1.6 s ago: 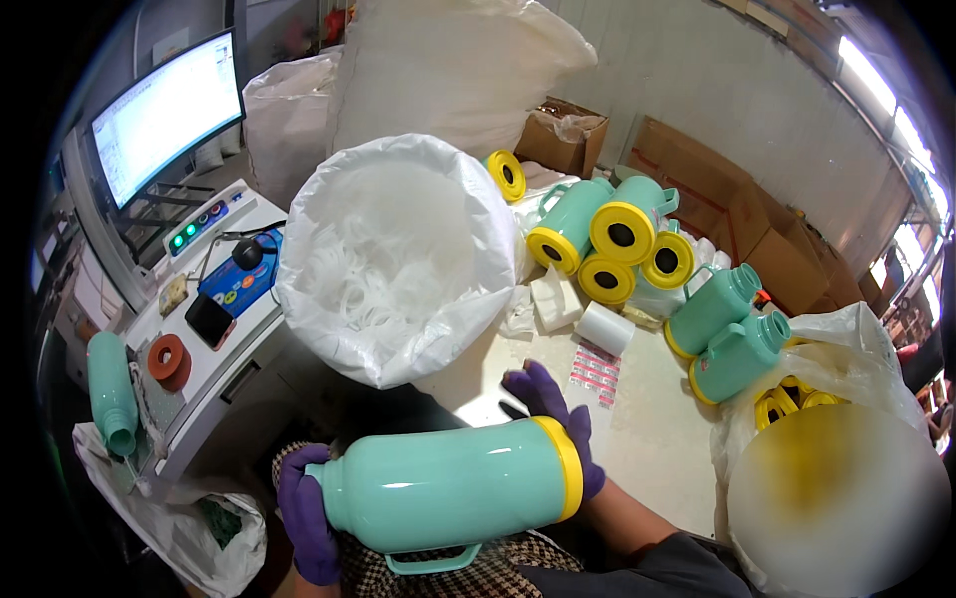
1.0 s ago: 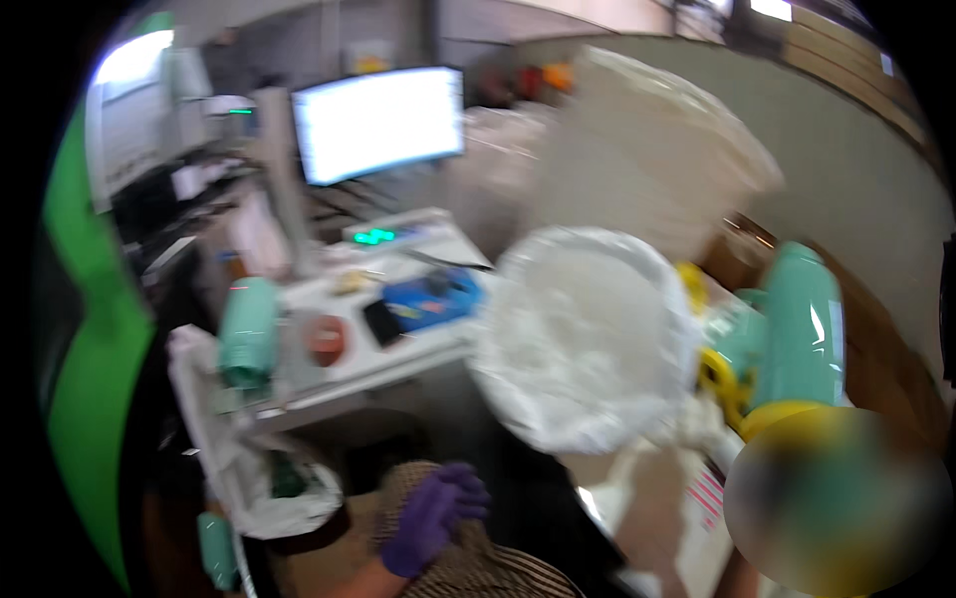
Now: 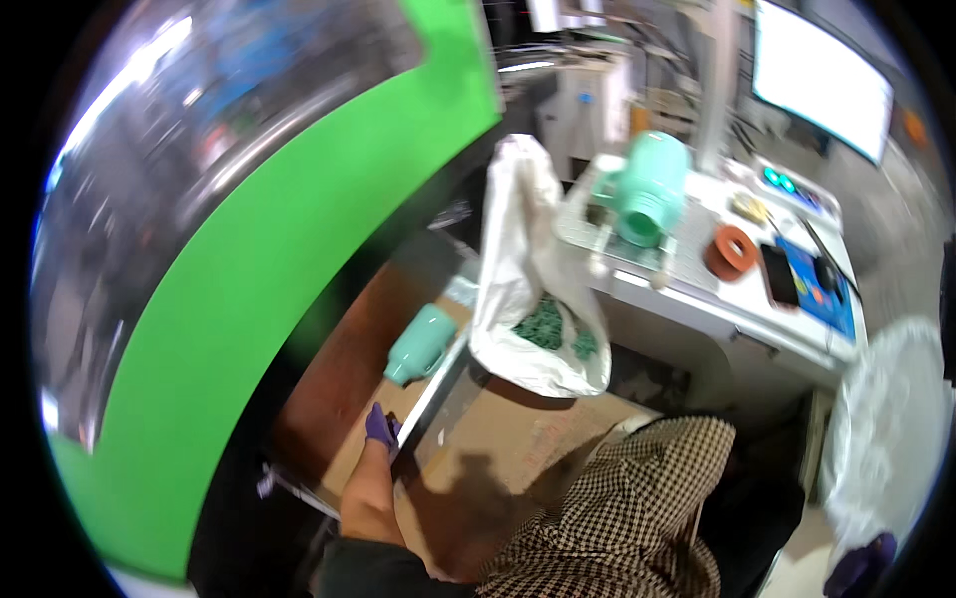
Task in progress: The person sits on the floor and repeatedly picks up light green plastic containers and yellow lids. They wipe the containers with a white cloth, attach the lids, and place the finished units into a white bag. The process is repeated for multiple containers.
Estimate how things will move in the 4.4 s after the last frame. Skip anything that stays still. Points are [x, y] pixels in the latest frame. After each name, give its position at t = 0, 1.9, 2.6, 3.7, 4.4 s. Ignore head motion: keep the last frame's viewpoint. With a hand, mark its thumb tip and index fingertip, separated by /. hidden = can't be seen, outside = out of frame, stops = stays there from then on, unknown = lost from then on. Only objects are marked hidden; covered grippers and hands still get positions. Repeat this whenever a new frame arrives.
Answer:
light green plastic jug: [420, 344] [635, 458] [630, 451] [589, 467] [601, 463]
green plastic sprue: hidden [670, 479] [674, 504] hidden hidden
left hand: [374, 403]/[382, 409] [670, 504]/[681, 436] [665, 523]/[709, 473] [589, 515]/[594, 480] [614, 500]/[616, 448]

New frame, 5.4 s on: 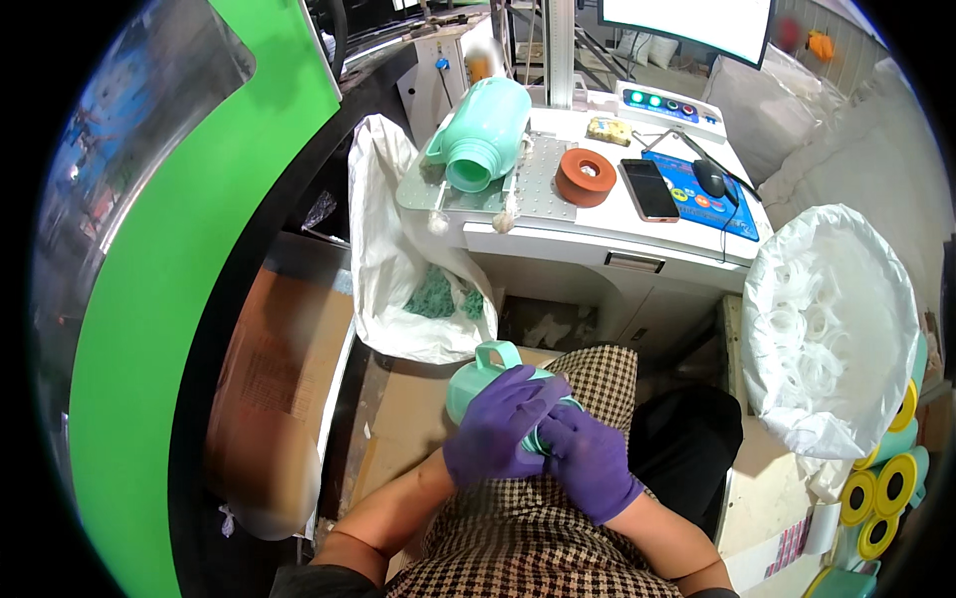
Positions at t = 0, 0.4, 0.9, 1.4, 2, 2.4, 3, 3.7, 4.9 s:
light green plastic jug: [482, 133] [482, 133] [482, 133] [482, 133] [482, 133] [482, 133] [482, 133] [482, 133] [646, 486]
light green plastic jug: [500, 399] [509, 395] [563, 418] [550, 409] [566, 421] [591, 431] [595, 433] [348, 358] [507, 123]
red and white barcode sticker: hidden hidden hidden hidden [773, 563] [667, 429] [648, 403] hidden hidden
left hand: [548, 452]/[564, 382] [567, 448]/[576, 379] [516, 487]/[539, 501] [497, 455]/[543, 486] [507, 503]/[548, 520] [551, 501]/[576, 510] [552, 513]/[581, 533] [311, 442]/[294, 420] [537, 200]/[496, 141]
right hand: [550, 446]/[543, 434] [563, 462]/[550, 440] [765, 578]/[776, 576] [758, 575]/[767, 576] [772, 574]/[776, 576] [695, 422]/[690, 427] [667, 398]/[667, 408] [503, 208]/[489, 184] [654, 506]/[679, 481]

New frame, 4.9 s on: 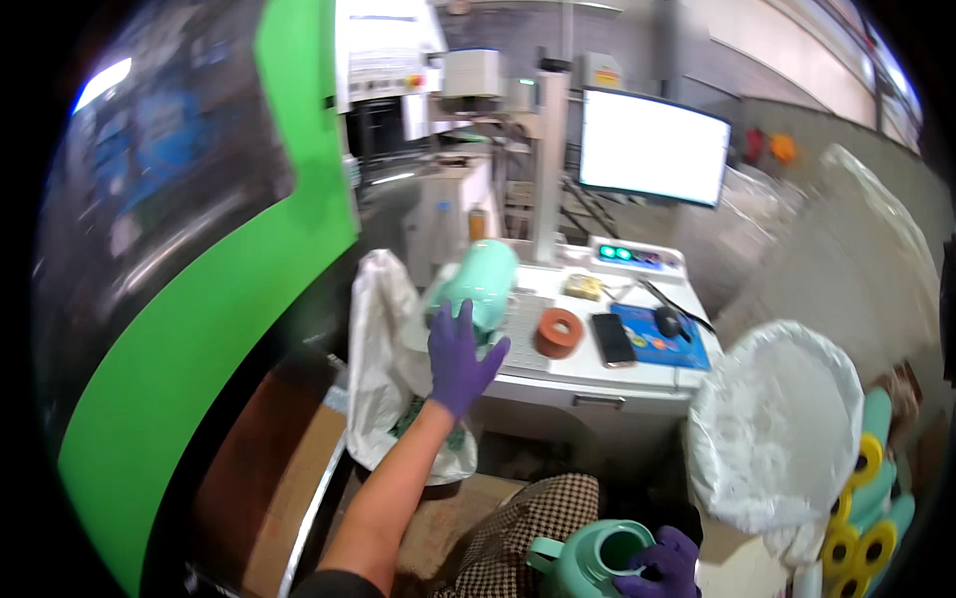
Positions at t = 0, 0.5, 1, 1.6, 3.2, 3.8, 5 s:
light green plastic jug: [597, 562] [589, 564] [570, 548] [590, 551] [693, 562] [901, 463] hidden
round yellow lid: hidden hidden hidden hidden [776, 574] [882, 485] hidden
left hand: [501, 357]/[470, 308] [565, 532]/[576, 488] [562, 492]/[566, 469] [569, 494]/[584, 472] [587, 529]/[598, 493] [555, 541]/[561, 518] [532, 558]/[523, 541]
right hand: [610, 580]/[629, 559] outside unknown

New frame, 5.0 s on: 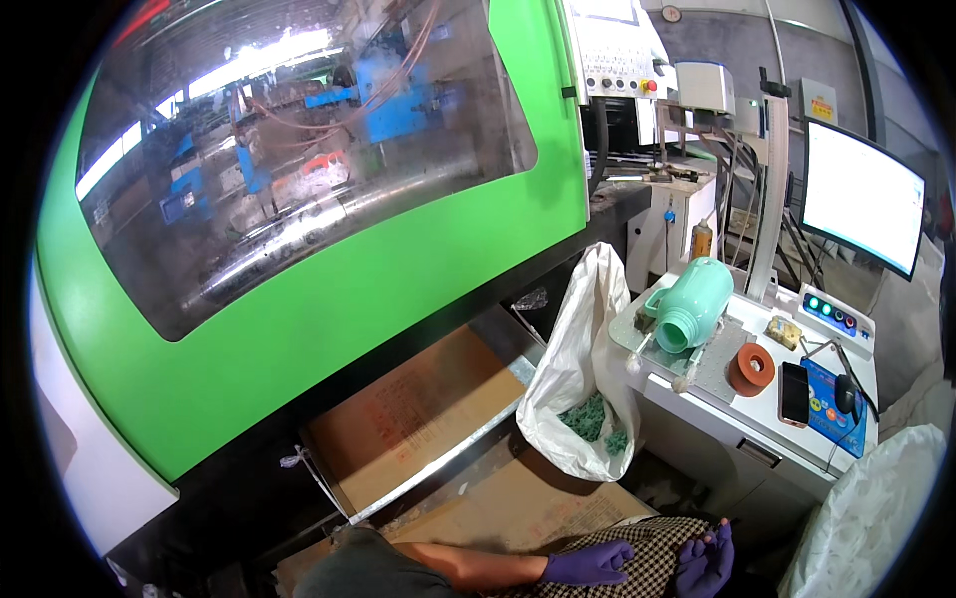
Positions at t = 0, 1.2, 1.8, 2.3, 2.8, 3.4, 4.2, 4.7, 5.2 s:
light green plastic jug: hidden [436, 406] [389, 435] [385, 467] [373, 467] [602, 462] outside outside outside
left hand: [626, 579]/[631, 560] [458, 454]/[457, 456] [426, 456]/[413, 437] [379, 477]/[359, 493] [385, 448]/[400, 455] [557, 496]/[571, 474] outside/[695, 586] outside/[698, 596] outside/[691, 597]
right hand: [729, 541]/[723, 518] [730, 545]/[726, 522] [746, 551]/[742, 526] [747, 538]/[744, 518] [741, 547]/[732, 524] [636, 569]/[676, 536] unknown

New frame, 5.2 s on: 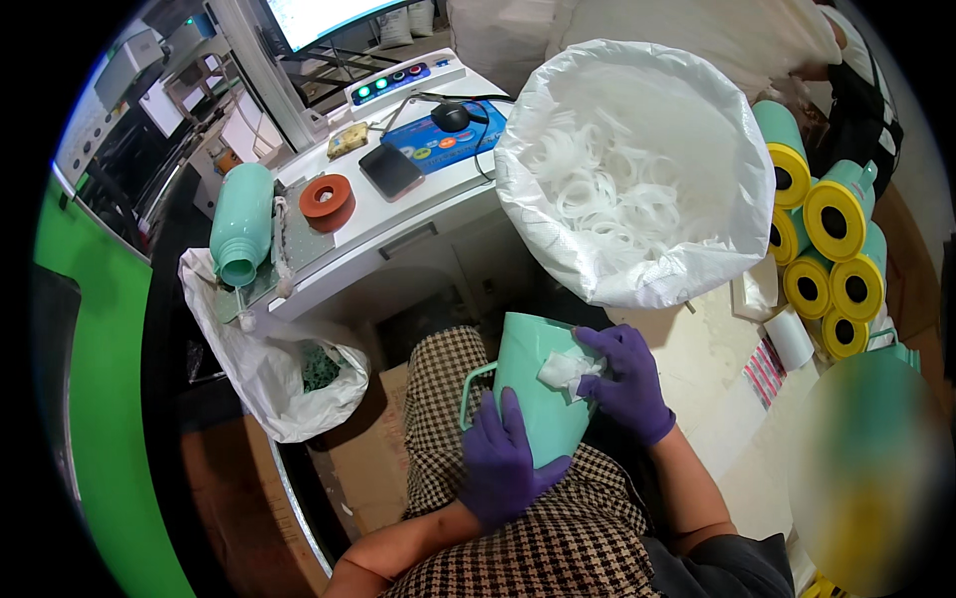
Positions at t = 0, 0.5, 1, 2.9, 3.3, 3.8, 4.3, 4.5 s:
light green plastic jug: [541, 392] [563, 387] [481, 379] [339, 447] [343, 453] [313, 463] [330, 472] [342, 495]
white wiping cloth: [569, 371] [668, 325] [736, 329] stops
green plastic sprue: hidden hidden hidden hidden [479, 460] [479, 434] [648, 477] [308, 388]
left hand: [563, 459]/[506, 395] [563, 457]/[522, 388] [441, 394]/[438, 344] [464, 456]/[435, 404] [459, 458]/[416, 405] [447, 449]/[422, 409] [383, 460]/[333, 437] [423, 492]/[391, 482]
right hand: [583, 381]/[585, 338] [683, 342]/[684, 317] [549, 448]/[556, 406] [465, 449]/[461, 434] [479, 441]/[499, 463] [468, 435]/[471, 427] [545, 442]/[564, 442] [333, 385]/[316, 344]

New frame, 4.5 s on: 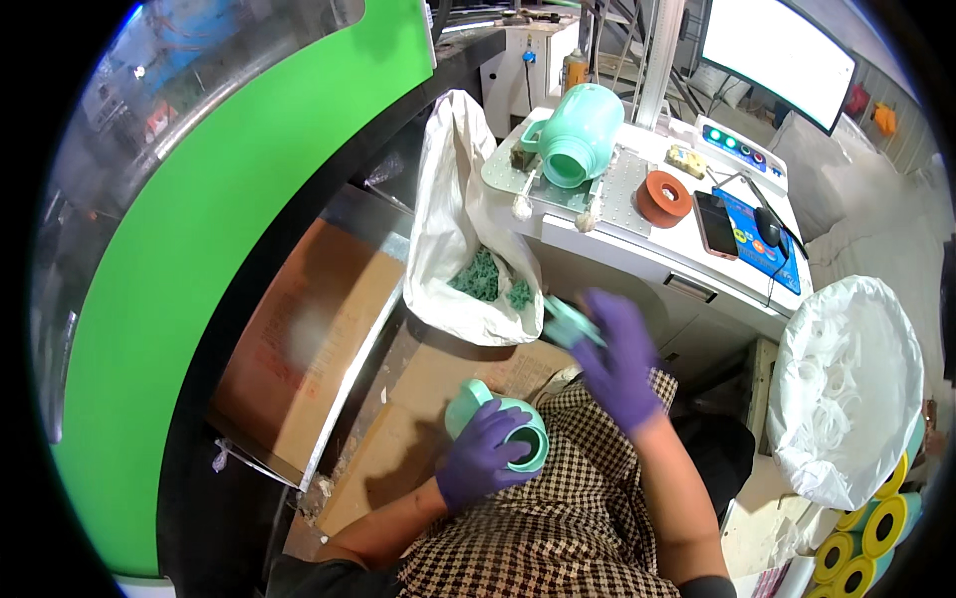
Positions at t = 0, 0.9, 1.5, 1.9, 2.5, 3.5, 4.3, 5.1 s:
light green plastic jug: [500, 428] [557, 410] [568, 406] [552, 399] [553, 391] [563, 395] [617, 427] [625, 442]
red and white barcode sticker: hidden hidden hidden hidden hidden hidden [761, 577] [688, 426]
left hand: [535, 471]/[525, 445] [573, 452]/[581, 401] [583, 439]/[579, 383] [568, 439]/[563, 378] [583, 451]/[606, 392] [592, 449]/[615, 396] [554, 493]/[570, 502] [569, 508]/[597, 516]
right hand: [594, 345]/[616, 304] [819, 394]/[817, 384] [629, 427]/[641, 398] [617, 484]/[626, 468] [594, 444]/[585, 432] [585, 464]/[577, 443] [753, 583]/[758, 585] [701, 426]/[701, 430]

